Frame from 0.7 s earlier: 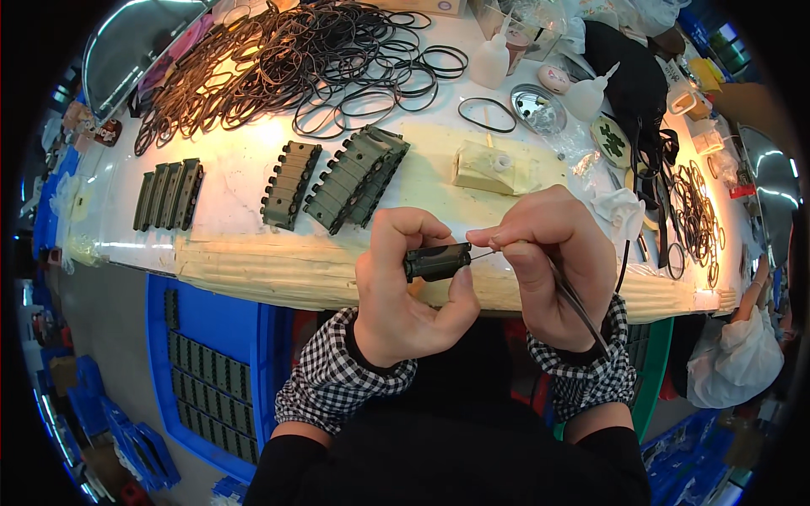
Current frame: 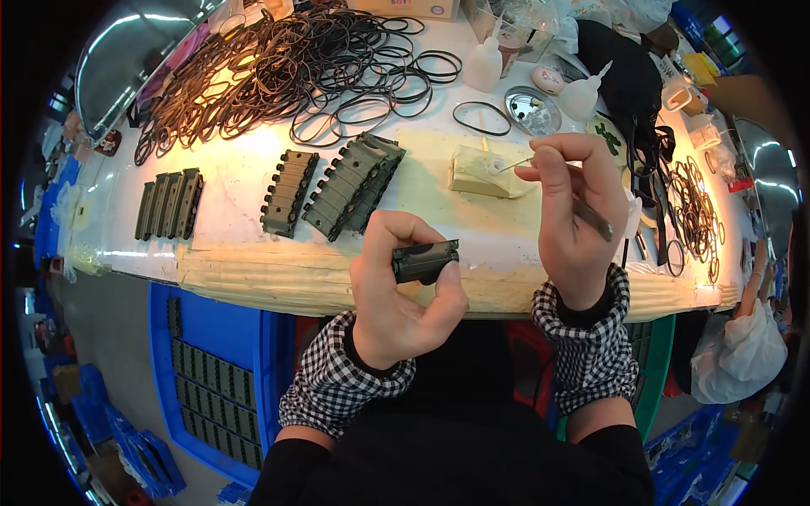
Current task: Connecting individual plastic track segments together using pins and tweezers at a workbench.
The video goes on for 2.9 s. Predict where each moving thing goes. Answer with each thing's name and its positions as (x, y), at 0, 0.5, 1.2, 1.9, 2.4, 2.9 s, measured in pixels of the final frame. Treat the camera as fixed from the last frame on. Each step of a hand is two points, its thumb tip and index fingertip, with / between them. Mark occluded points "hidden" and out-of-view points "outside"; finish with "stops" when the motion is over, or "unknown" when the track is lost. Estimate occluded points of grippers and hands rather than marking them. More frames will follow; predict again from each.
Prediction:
dark green plastic track segment: (425, 261) (466, 264) (468, 263) (412, 254) (375, 262) (383, 266)
thin metal pin: (514, 166) (534, 220) (508, 251) (510, 157) hidden hidden
metal tweezers: (590, 218) (626, 267) (592, 298) (568, 206) (536, 197) (551, 202)
left hand: (448, 270)/(428, 235) (480, 266)/(466, 241) (483, 264)/(467, 241) (439, 257)/(420, 224) (401, 265)/(381, 230) (413, 271)/(383, 240)
right hand: (536, 153)/(538, 151) (564, 195)/(561, 188) (520, 243)/(522, 234) (527, 156)/(532, 150) (506, 165)/(510, 147) (514, 163)/(519, 144)

